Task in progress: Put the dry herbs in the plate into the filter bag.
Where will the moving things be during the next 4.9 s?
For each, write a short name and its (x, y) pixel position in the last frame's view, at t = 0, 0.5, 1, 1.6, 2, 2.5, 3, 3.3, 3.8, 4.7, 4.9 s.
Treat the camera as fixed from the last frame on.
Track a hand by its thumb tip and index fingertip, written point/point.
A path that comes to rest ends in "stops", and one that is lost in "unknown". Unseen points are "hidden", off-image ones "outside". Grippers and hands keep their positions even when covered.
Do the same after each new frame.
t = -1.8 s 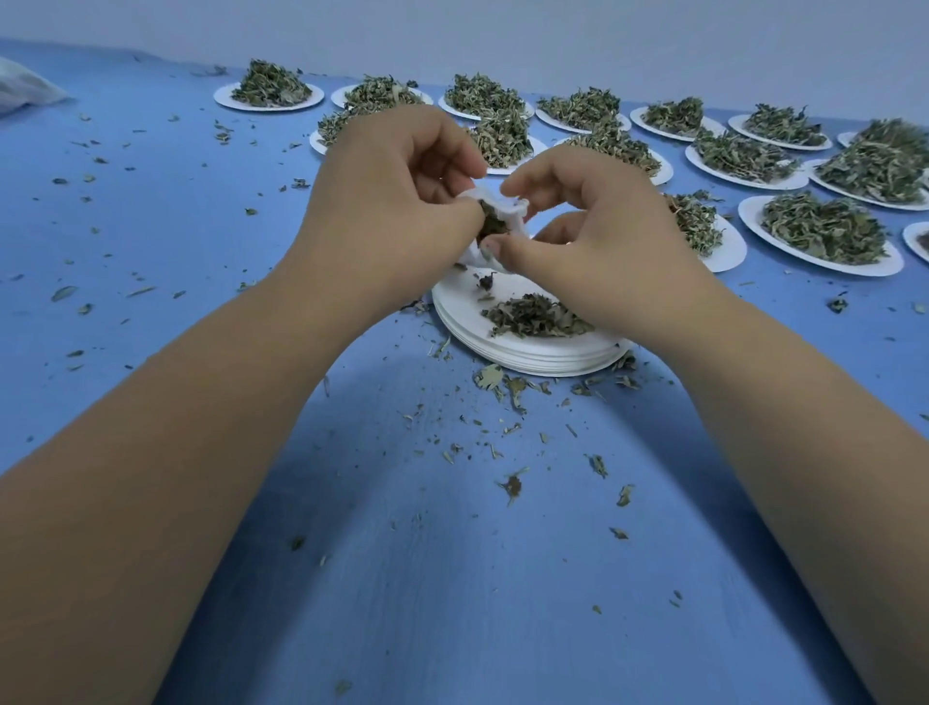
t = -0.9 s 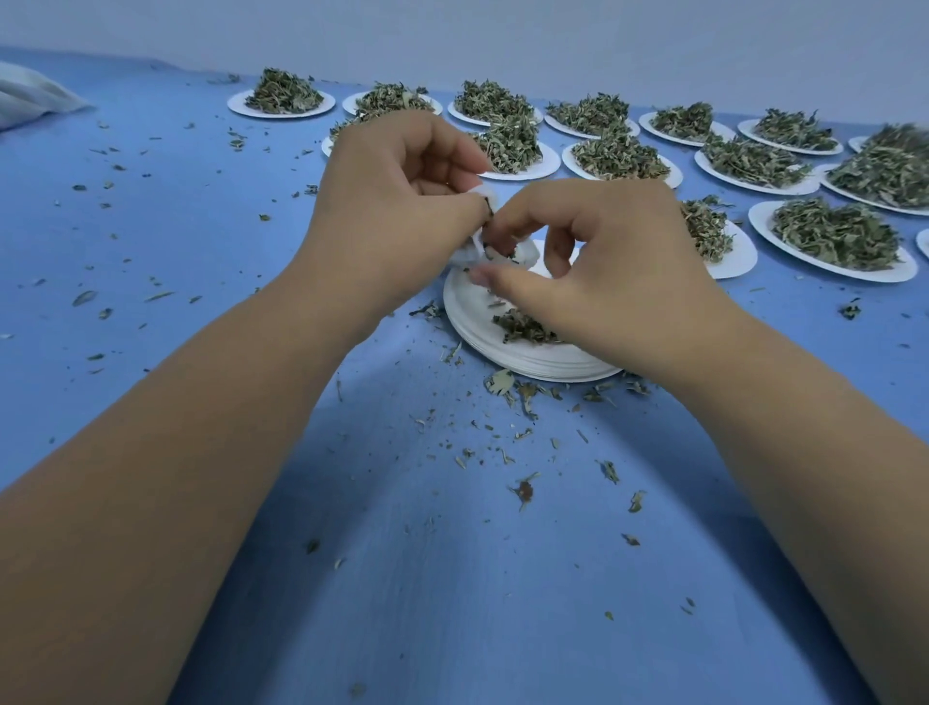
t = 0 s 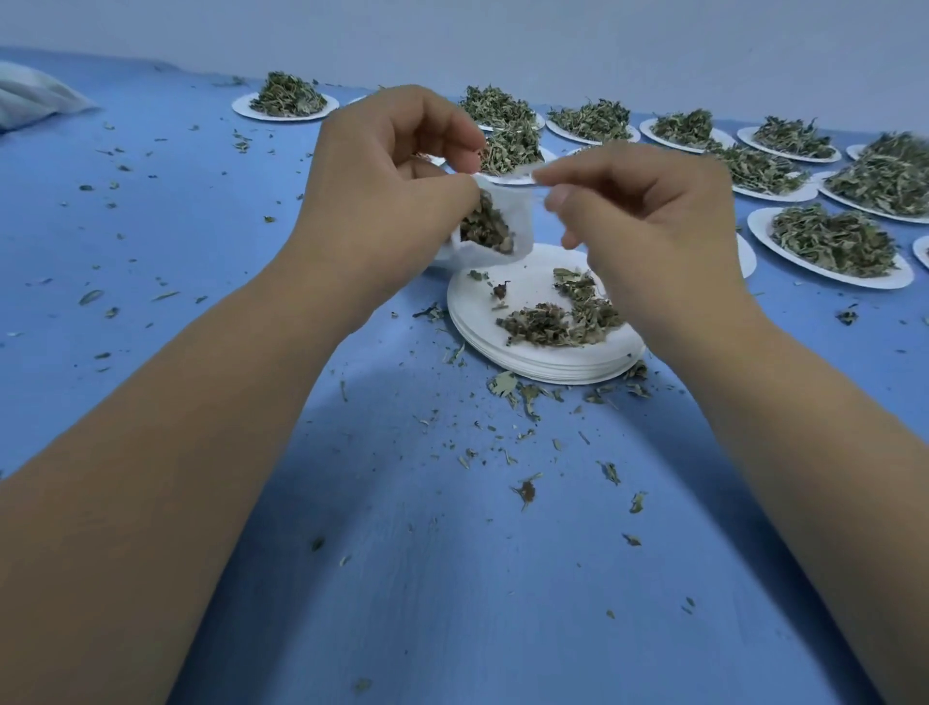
white filter bag: (488, 225) (472, 226) (439, 204) (426, 164) (482, 243) (469, 231) (477, 240) (483, 240) (514, 233) (500, 204) (492, 200)
handful of dry herbs: (563, 318) (563, 318) (563, 318) (563, 318) (558, 316) (531, 324) (566, 315) (572, 342) (646, 192) (544, 160) (534, 172)
left hand: (451, 203)/(482, 156) (450, 185)/(472, 140) (512, 193)/(467, 50) (427, 216)/(426, 156) (469, 283)/(470, 252) (456, 270)/(450, 248) (457, 276)/(457, 252) (458, 277)/(460, 249) (475, 264)/(470, 234) (491, 247)/(472, 228) (496, 237)/(473, 225)
right hand: (562, 192)/(538, 178) (554, 176)/(536, 183) (484, 174)/(466, 156) (450, 114)/(445, 92) (506, 318)/(524, 281) (466, 335)/(478, 316) (516, 316)/(517, 306) (520, 326)/(544, 347) (642, 105)/(660, 158) (567, 96)/(536, 130) (541, 135)/(510, 127)

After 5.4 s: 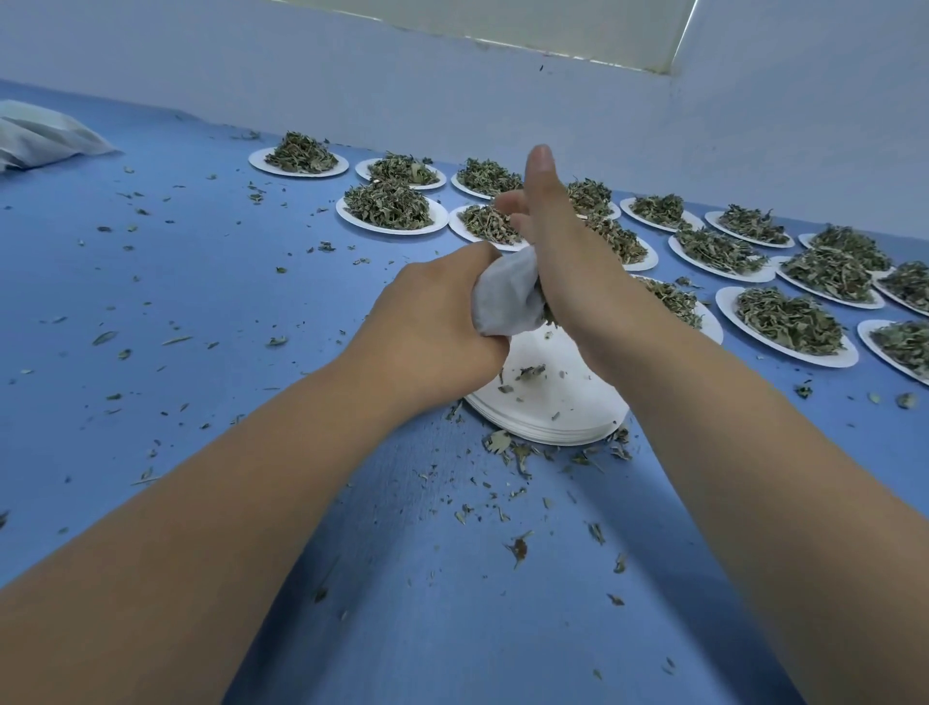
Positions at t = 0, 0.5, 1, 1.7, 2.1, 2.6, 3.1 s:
white filter bag: (505, 295) (503, 308) (482, 276) (501, 312) (471, 283) (466, 297) (468, 300)
left hand: (494, 324)/(485, 305) (513, 320)/(505, 304) (490, 309)/(462, 285) (488, 337)/(480, 317) (463, 314)/(450, 290) (425, 320)/(427, 304) (427, 323)/(428, 308)
right hand: (534, 146)/(487, 189) (502, 149)/(473, 180) (566, 312)/(521, 237) (525, 307)/(524, 301) (559, 289)/(539, 290) (518, 372)/(507, 375) (521, 359)/(505, 347)

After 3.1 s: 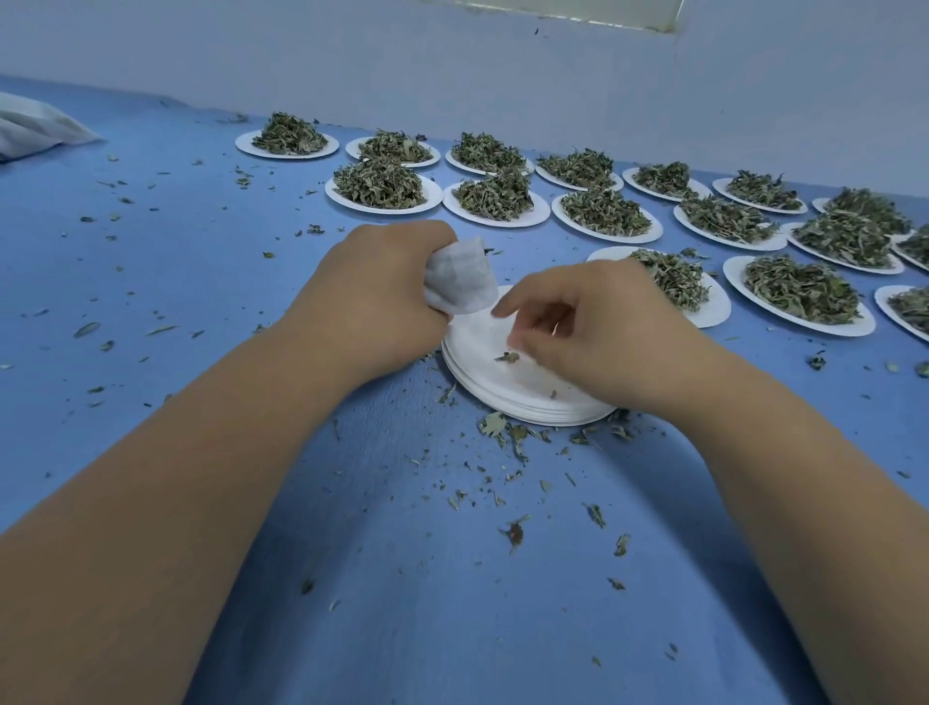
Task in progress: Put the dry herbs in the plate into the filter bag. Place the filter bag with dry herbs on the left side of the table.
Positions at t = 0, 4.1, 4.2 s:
left hand: (418, 303)/(416, 288) (227, 128)/(216, 124) (232, 130)/(218, 128)
right hand: (515, 338)/(498, 325) (314, 117)/(315, 116) (315, 118)/(324, 119)

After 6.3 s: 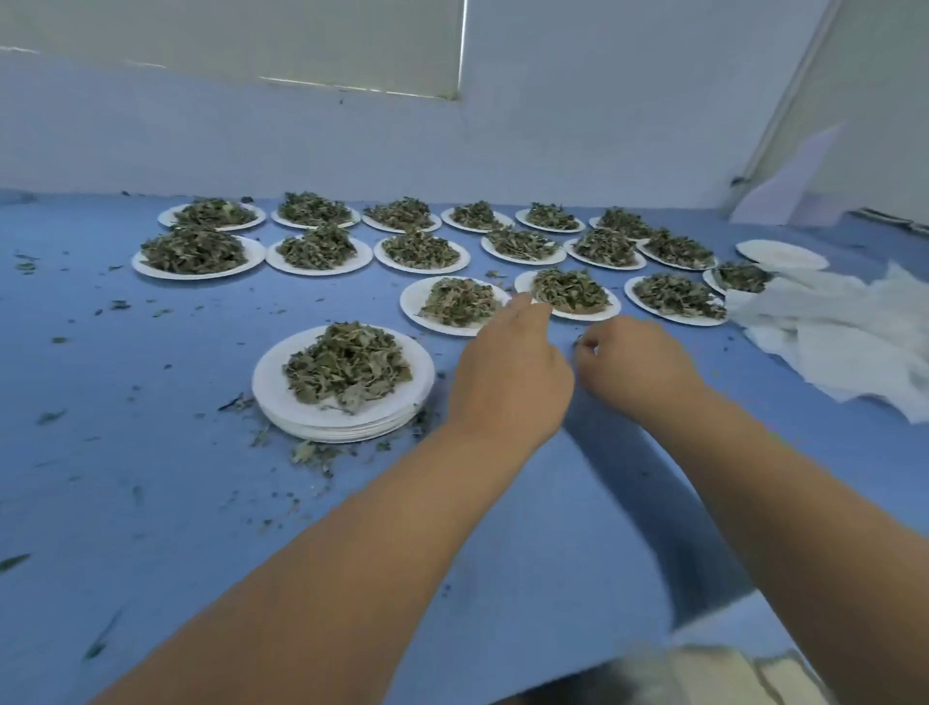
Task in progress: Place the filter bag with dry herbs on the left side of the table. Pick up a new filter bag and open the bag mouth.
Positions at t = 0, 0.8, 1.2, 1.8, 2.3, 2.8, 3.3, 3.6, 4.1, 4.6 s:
white filter bag: hidden hidden (735, 308) (505, 264) (219, 234) (209, 313) (217, 327) (202, 320) (183, 322) (173, 333)
left hand: (531, 345)/(546, 315) (572, 381)/(607, 387) (567, 379)/(603, 375) (484, 251)/(499, 250) (178, 260)/(194, 256) (193, 386)/(156, 225) (239, 344)/(188, 163) (208, 347)/(210, 240) (208, 344)/(198, 302) (196, 348)/(189, 330)
right hand: (594, 350)/(600, 371) (778, 369)/(778, 379) (762, 318)/(760, 302) (523, 223)/(542, 207) (277, 224)/(288, 213) (254, 308)/(255, 286) (203, 300)/(218, 278) (198, 293)/(213, 298) (166, 332)/(183, 332) (134, 360)/(199, 374)

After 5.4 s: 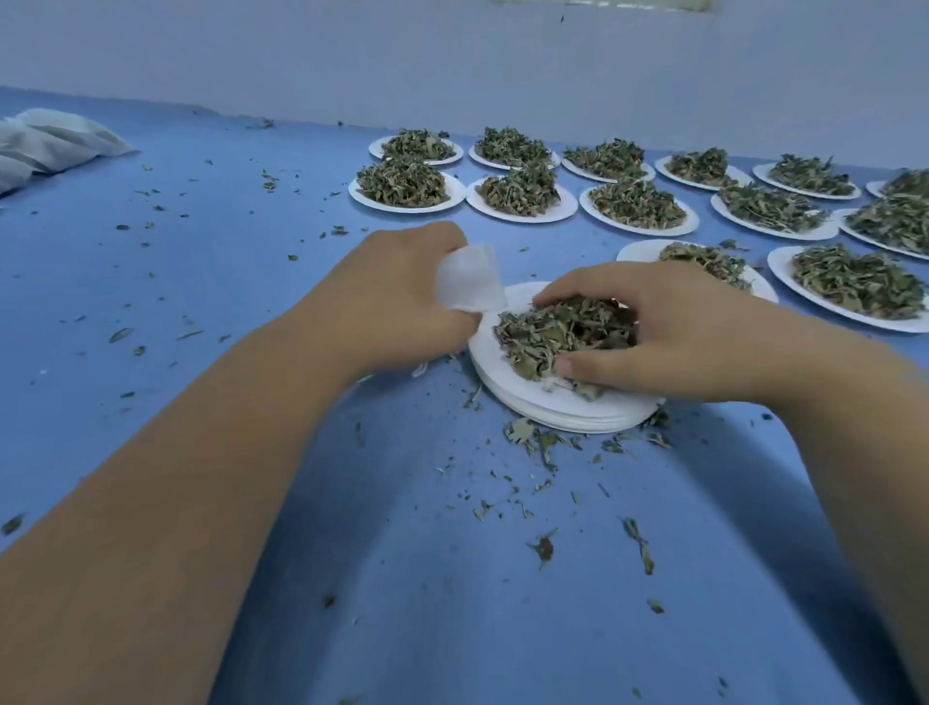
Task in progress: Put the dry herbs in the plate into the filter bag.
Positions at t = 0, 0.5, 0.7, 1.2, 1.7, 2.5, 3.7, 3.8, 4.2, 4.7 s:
white filter bag: (469, 281) (497, 293) (489, 291) (505, 297) (515, 309) (528, 276) (562, 247) (562, 244) (547, 232) (565, 250)
clump of dry herbs: (578, 323) (577, 322) (583, 298) (555, 273) (526, 281) (537, 291) (586, 267) (588, 265) (551, 255) (567, 276)
left hand: (476, 306)/(467, 275) (487, 317)/(482, 289) (473, 317)/(489, 274) (497, 322)/(484, 302) (519, 314)/(501, 303) (533, 300)/(596, 193) (555, 280)/(550, 258) (562, 280)/(556, 260) (523, 256)/(527, 230) (530, 264)/(550, 229)
right hand: (554, 362)/(532, 300) (548, 343)/(538, 319) (566, 299)/(568, 282) (533, 285)/(560, 253) (548, 297)/(539, 263) (549, 310)/(568, 287) (579, 272)/(593, 249) (578, 272)/(595, 250) (563, 262)/(556, 239) (564, 265)/(595, 265)

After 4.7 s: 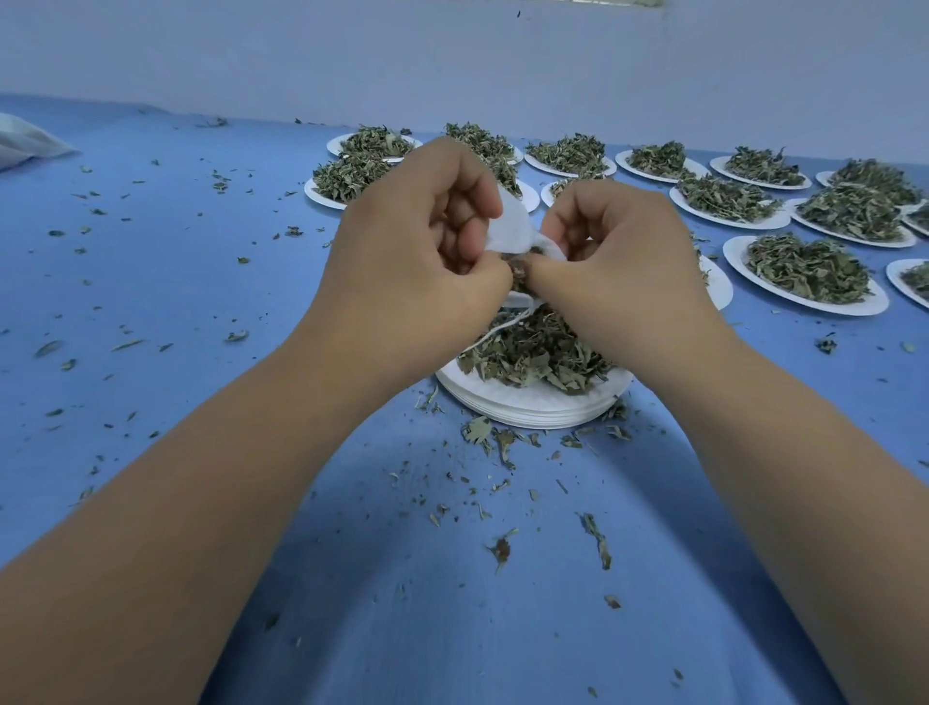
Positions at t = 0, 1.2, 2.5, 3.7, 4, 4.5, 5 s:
white filter bag: (514, 244) (455, 252) (460, 252) (448, 272) (460, 205) (391, 210) (397, 223)
clump of dry herbs: (517, 270) (469, 261) (469, 258) hidden hidden hidden hidden
left hand: (478, 259)/(494, 223) (412, 229)/(424, 200) (422, 217)/(441, 152) (426, 230)/(452, 174) (505, 246)/(465, 99) (443, 253)/(345, 66) (422, 276)/(402, 211)
right hand: (515, 259)/(544, 259) (561, 275)/(517, 265) (471, 299)/(449, 245) (421, 314)/(422, 305) (466, 215)/(464, 293) (359, 149)/(391, 231) (409, 112)/(435, 217)

